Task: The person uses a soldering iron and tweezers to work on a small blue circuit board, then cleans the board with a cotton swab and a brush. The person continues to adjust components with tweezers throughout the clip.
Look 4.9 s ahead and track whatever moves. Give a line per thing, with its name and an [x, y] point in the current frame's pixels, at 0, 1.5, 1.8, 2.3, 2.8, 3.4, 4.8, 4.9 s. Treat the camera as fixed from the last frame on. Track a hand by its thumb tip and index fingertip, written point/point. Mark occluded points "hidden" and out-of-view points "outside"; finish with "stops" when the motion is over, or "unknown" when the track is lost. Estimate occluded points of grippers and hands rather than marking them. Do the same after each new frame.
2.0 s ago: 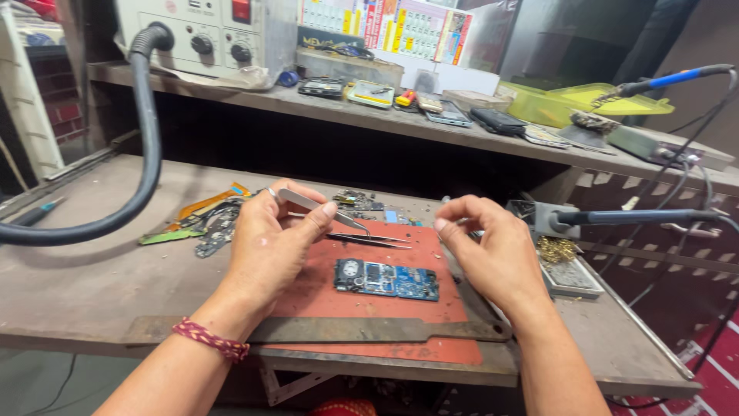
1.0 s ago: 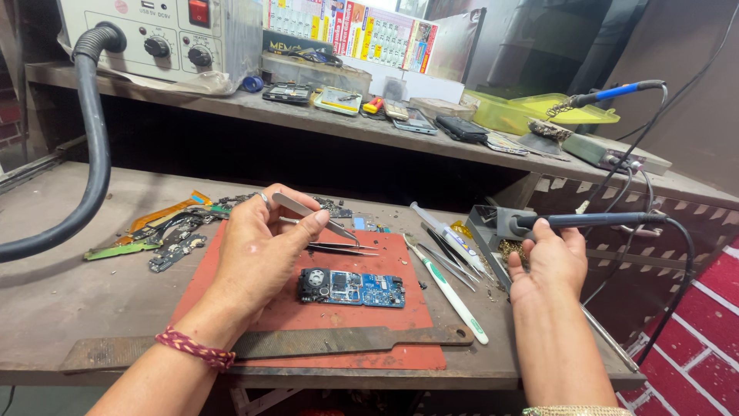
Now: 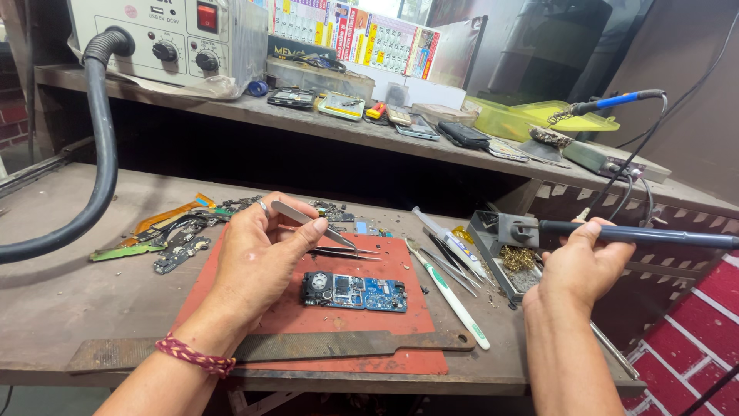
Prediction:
curved metal tweezers: [314, 224] [311, 231] [309, 232] [302, 229] [279, 224] stops
dark blue-grey soldering iron: [612, 233] [572, 245] [591, 247] [535, 220] [407, 203] [390, 202] [417, 211] [417, 209]
left hand: [323, 225]/[317, 219] [321, 233]/[314, 227] [317, 234]/[312, 232] [310, 228]/[304, 227] [288, 217]/[285, 219] stops
right hand: [592, 220]/[594, 220] [547, 241]/[562, 233] [570, 237]/[589, 234] [532, 207]/[525, 206] [407, 203]/[404, 199] [386, 209]/[392, 204] [410, 213]/[412, 216] [411, 211]/[412, 216]

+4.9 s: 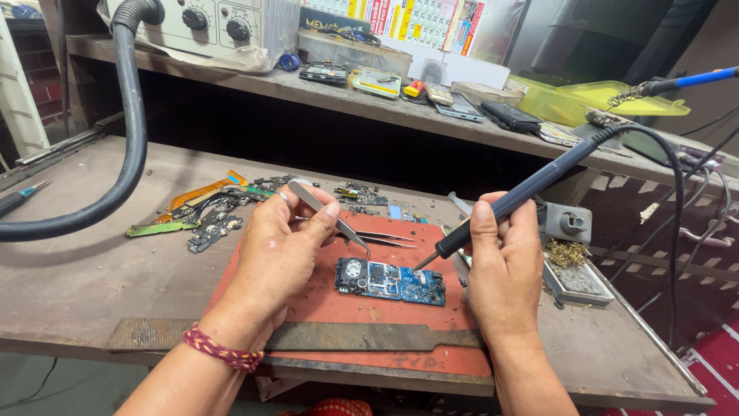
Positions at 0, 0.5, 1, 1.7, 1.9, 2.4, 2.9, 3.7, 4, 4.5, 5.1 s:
left hand: [337, 204]/[335, 206] [323, 205]/[322, 206] [319, 204]/[318, 207] [321, 207]/[318, 210] [322, 209]/[319, 212] stops
right hand: [481, 201]/[480, 206] [478, 202]/[477, 206] [472, 201]/[474, 207] [465, 208]/[469, 215] stops

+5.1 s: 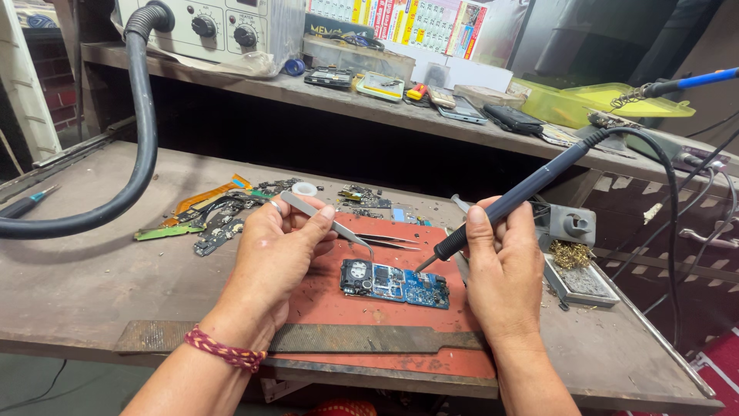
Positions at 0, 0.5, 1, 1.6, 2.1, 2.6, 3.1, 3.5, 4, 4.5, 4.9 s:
dark blue-grey soldering iron: [503, 203] [489, 203] [487, 205] [487, 205] [487, 204] [482, 203] stops
right hand: [472, 208]/[476, 214] [459, 210]/[462, 211] [454, 211]/[456, 215] [456, 212]/[458, 216] [455, 211]/[457, 215] [454, 207]/[456, 210] stops

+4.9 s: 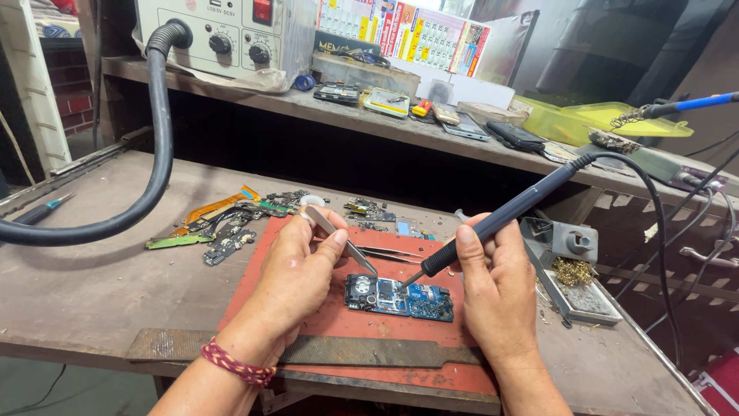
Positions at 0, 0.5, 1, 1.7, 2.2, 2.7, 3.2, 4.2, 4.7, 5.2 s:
right hand: [462, 227]/[464, 230] [464, 224]/[465, 227] [449, 230]/[461, 222] stops

